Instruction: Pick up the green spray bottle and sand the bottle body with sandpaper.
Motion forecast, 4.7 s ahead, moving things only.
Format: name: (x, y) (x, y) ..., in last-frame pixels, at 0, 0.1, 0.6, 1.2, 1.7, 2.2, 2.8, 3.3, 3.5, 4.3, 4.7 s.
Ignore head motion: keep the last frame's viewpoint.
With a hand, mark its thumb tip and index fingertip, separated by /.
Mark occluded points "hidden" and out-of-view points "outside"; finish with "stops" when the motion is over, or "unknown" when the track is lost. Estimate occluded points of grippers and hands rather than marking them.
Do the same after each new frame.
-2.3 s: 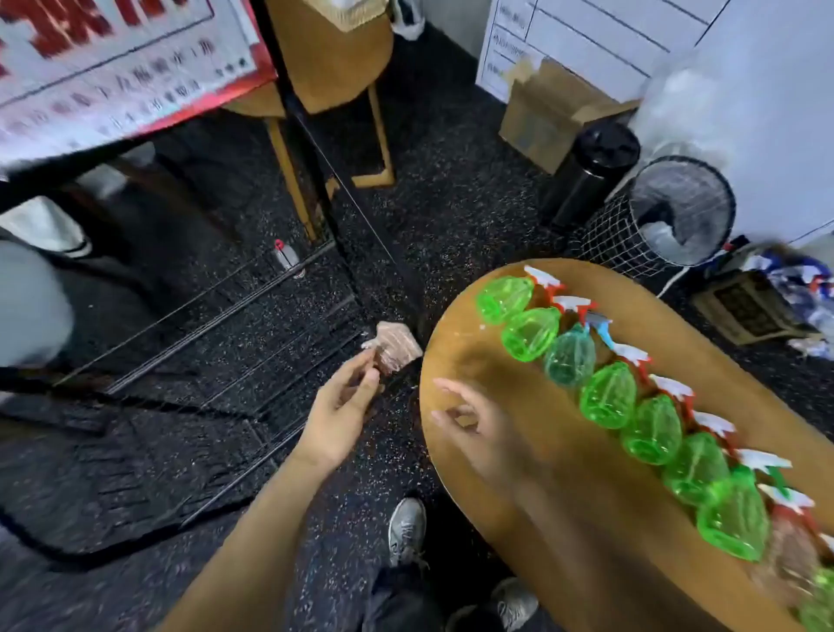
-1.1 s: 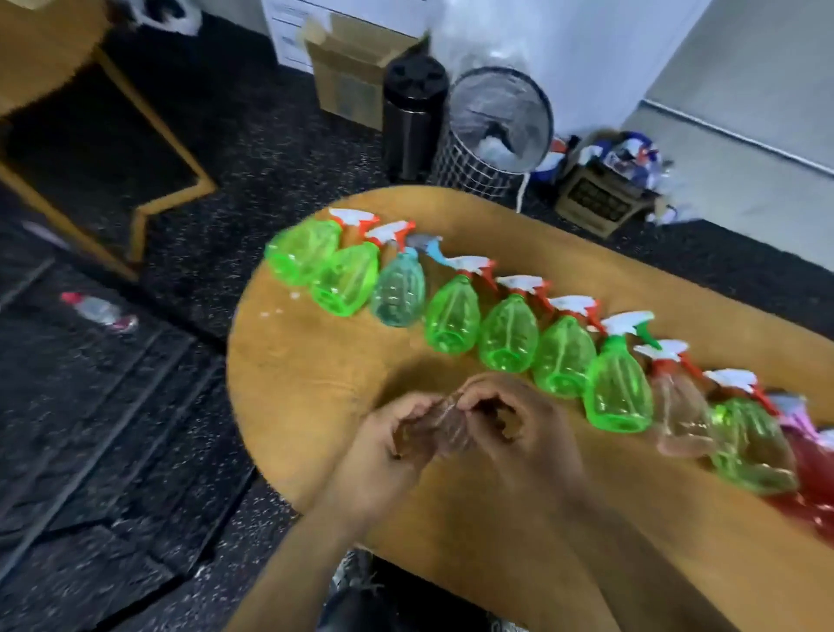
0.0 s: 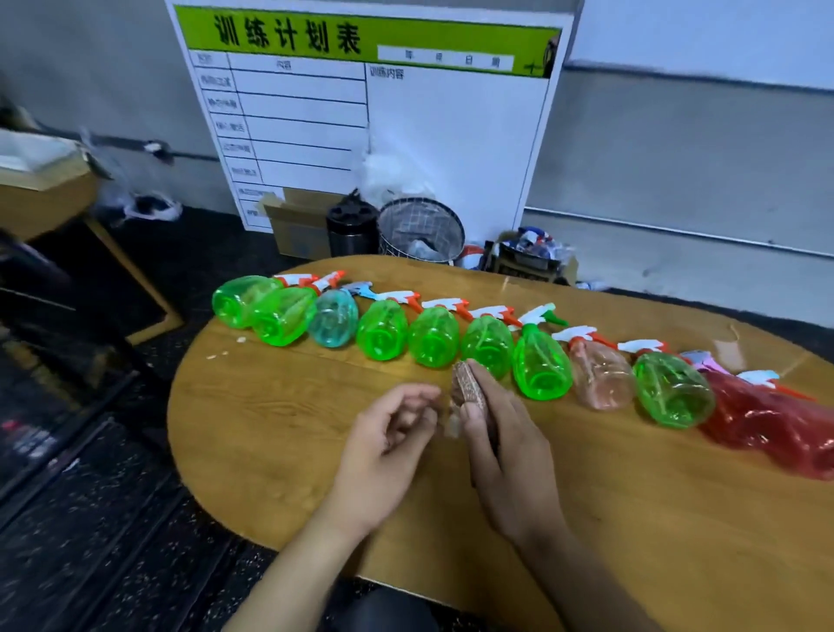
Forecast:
green spray bottle with white and orange trigger: (248, 298) (248, 298) (249, 295) (236, 280) (481, 373) (614, 570) outside outside outside outside outside
folded brownish sandpaper piece: (468, 395) (436, 379) (322, 330) (351, 325) (550, 385) outside outside outside outside outside outside
left hand: (429, 417)/(442, 398) (388, 400)/(393, 378) (245, 292)/(208, 271) (231, 281)/(196, 267) (505, 445)/(451, 356) outside/(637, 582) outside outside outside outside outside
right hand: (473, 406)/(470, 365) (441, 391)/(439, 349) (325, 341)/(321, 309) (352, 329)/(351, 299) (548, 383)/(546, 336) outside/(738, 545) outside outside outside outside outside

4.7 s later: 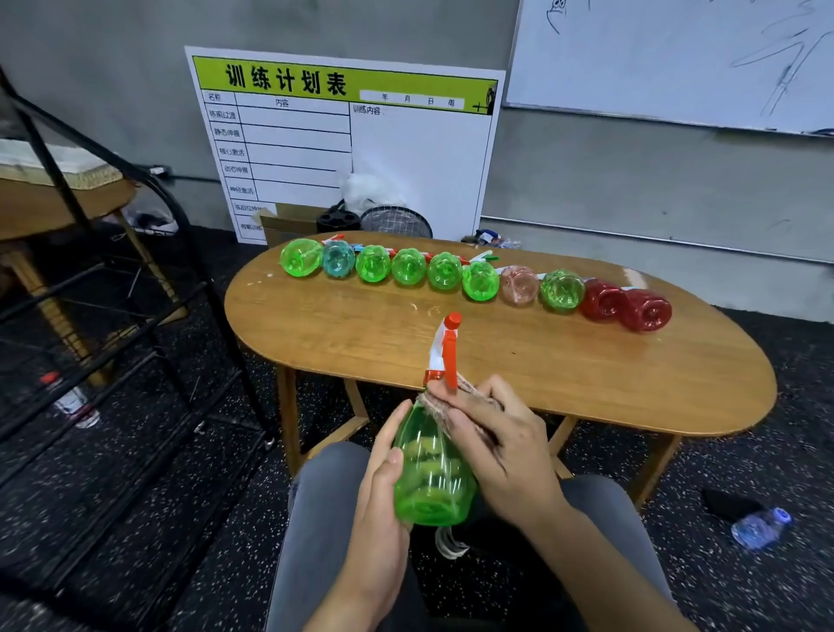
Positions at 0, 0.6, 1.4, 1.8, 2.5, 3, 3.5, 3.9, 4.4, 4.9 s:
green spray bottle with white and orange trigger: (434, 446) (425, 456) (428, 454) (424, 450) (421, 447) (420, 452) (419, 455) (434, 455) (419, 458) (418, 456)
folded brownish sandpaper piece: (446, 407) (452, 432) (453, 407) (442, 466) (434, 464) (435, 410) (440, 438) (456, 408) (435, 422) (437, 410)
left hand: (409, 452)/(416, 408) (406, 456)/(416, 418) (423, 468)/(418, 416) (403, 457)/(414, 416) (399, 453)/(411, 418) (395, 451)/(408, 414) (400, 448)/(421, 422) (438, 457)/(419, 414) (402, 455)/(402, 411) (398, 452)/(405, 409)
right hand: (454, 406)/(438, 373) (442, 454)/(427, 417) (452, 417)/(438, 384) (426, 500)/(411, 460) (416, 495)/(400, 459) (440, 416)/(423, 388) (433, 460)/(417, 428) (465, 410)/(450, 384) (437, 434)/(421, 402) (432, 428)/(415, 396)

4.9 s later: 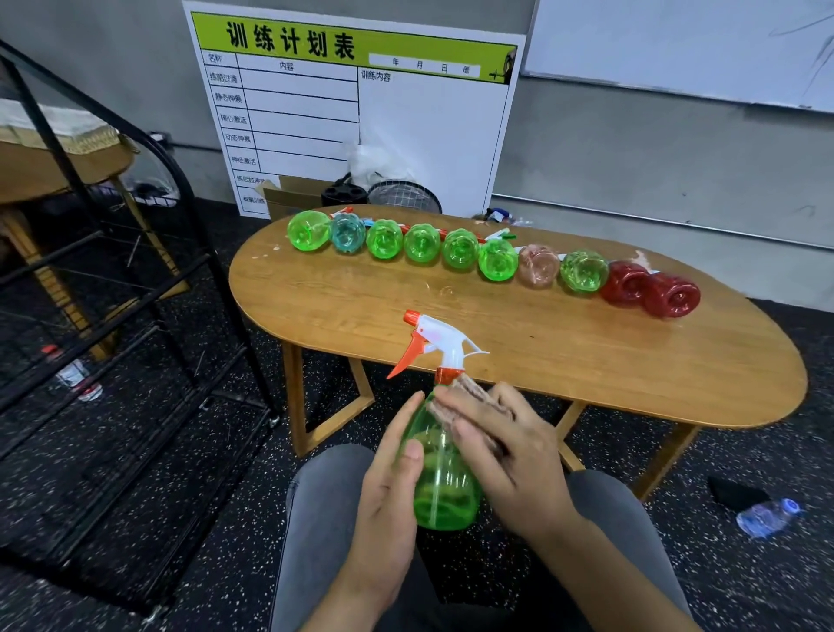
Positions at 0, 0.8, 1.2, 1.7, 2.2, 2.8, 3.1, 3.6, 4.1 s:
green spray bottle with white and orange trigger: (443, 446) (431, 438) (427, 431) (449, 402) (561, 170) (570, 188) (504, 273) (445, 418) (421, 445)
folded brownish sandpaper piece: (467, 397) (454, 392) (443, 461) (469, 355) (613, 96) (637, 115) (546, 302) (469, 370) (440, 424)
left hand: (421, 442)/(428, 395) (412, 437)/(416, 393) (404, 425)/(411, 389) (437, 394)/(431, 351) (554, 151)/(544, 97) (553, 174)/(550, 113) (471, 263)/(479, 218) (426, 415)/(430, 370) (400, 434)/(406, 403)
right hand: (461, 417)/(442, 382) (456, 398)/(438, 368) (432, 484)/(417, 443) (472, 365)/(455, 331) (610, 108)/(596, 58) (643, 127)/(620, 75) (518, 326)/(509, 275) (472, 378)/(450, 344) (435, 437)/(419, 406)

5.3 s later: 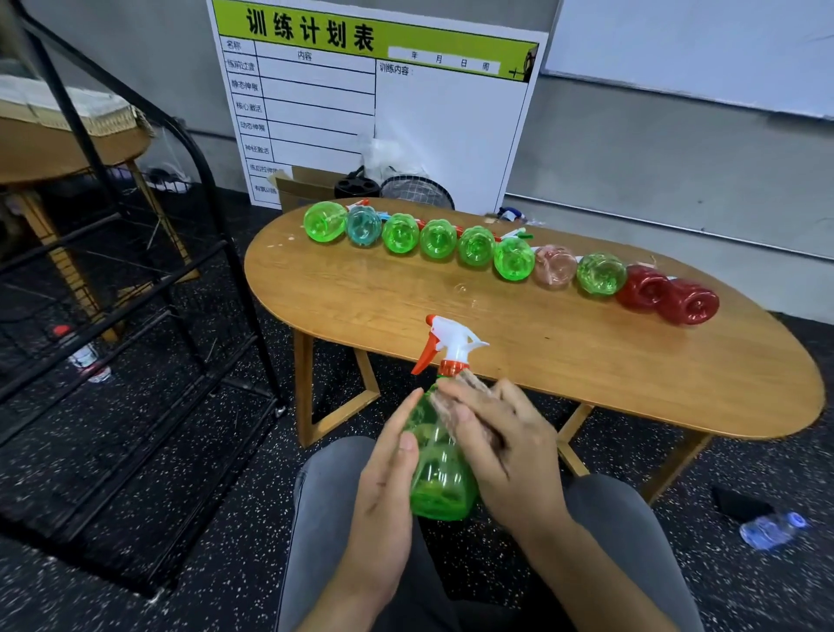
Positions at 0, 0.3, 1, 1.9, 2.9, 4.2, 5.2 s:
folded brownish sandpaper piece: (456, 395) (450, 455) (450, 461) (482, 387) (449, 456) (479, 398) (468, 386)
left hand: (417, 431)/(426, 391) (402, 431)/(414, 388) (403, 430)/(417, 391) (438, 441)/(441, 391) (406, 429)/(419, 390) (474, 465)/(444, 393) (429, 440)/(441, 395)
right hand: (463, 403)/(445, 375) (431, 479)/(414, 448) (429, 483)/(415, 451) (493, 381)/(474, 354) (436, 478)/(418, 444) (487, 387)/(474, 360) (478, 385)/(458, 364)

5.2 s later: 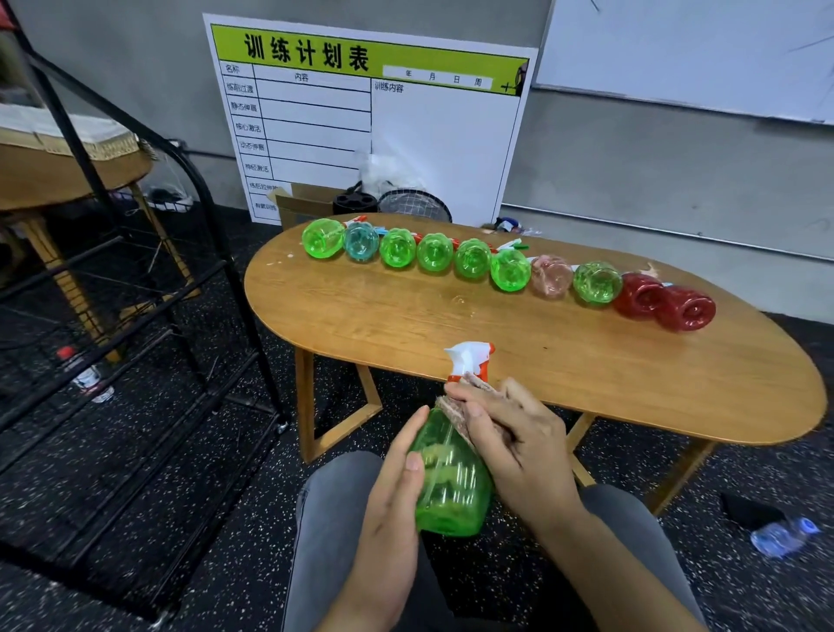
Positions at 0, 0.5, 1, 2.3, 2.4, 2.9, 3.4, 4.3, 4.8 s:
green spray bottle with white and orange trigger: (452, 459) (439, 443) (434, 446) (433, 442) (436, 441) (431, 447) (439, 455) (441, 453) (432, 448)
folded brownish sandpaper piece: (464, 401) (452, 474) (445, 487) (449, 478) (447, 498) (450, 446) (452, 408) (466, 419) (449, 415)
left hand: (427, 457)/(438, 411) (409, 439)/(420, 404) (404, 449)/(417, 407) (410, 453)/(420, 404) (414, 449)/(422, 403) (415, 446)/(418, 404) (422, 456)/(426, 410) (468, 476)/(429, 408) (430, 459)/(418, 403)
right hand: (474, 401)/(454, 379) (432, 499)/(415, 468) (426, 510)/(410, 479) (426, 507)/(406, 476) (429, 527)/(409, 497) (437, 467)/(417, 433) (464, 405)/(444, 380) (478, 398)/(458, 376) (451, 420)/(435, 388)

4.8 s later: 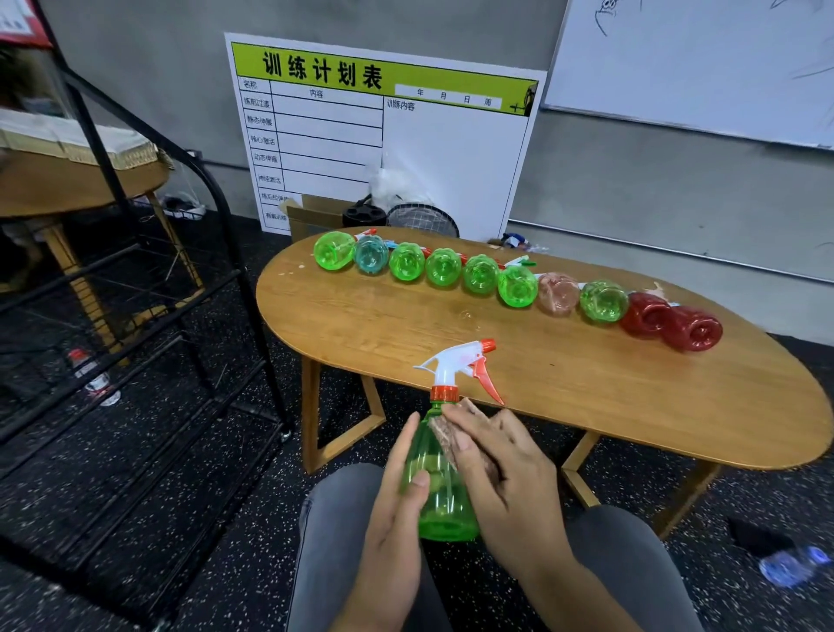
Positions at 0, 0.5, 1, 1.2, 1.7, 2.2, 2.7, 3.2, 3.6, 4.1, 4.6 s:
folded brownish sandpaper piece: (459, 430) (452, 430) (450, 491) (452, 428) (444, 493) (467, 452) (459, 426) (456, 439) (443, 518) (458, 432) (461, 430)
left hand: (439, 474)/(428, 417) (432, 459)/(430, 419) (414, 464)/(428, 419) (425, 467)/(434, 422) (404, 454)/(413, 410) (465, 486)/(423, 413) (424, 463)/(427, 413) (419, 457)/(431, 418) (403, 461)/(423, 418) (419, 455)/(432, 424) (424, 465)/(436, 426)
right hand: (461, 435)/(445, 403) (461, 430)/(446, 396) (436, 510)/(416, 476) (462, 421)/(444, 394) (424, 515)/(404, 488) (485, 444)/(464, 415) (472, 416)/(452, 390) (459, 446)/(435, 412) (425, 544)/(399, 515) (469, 434)/(446, 406) (475, 427)/(454, 402)

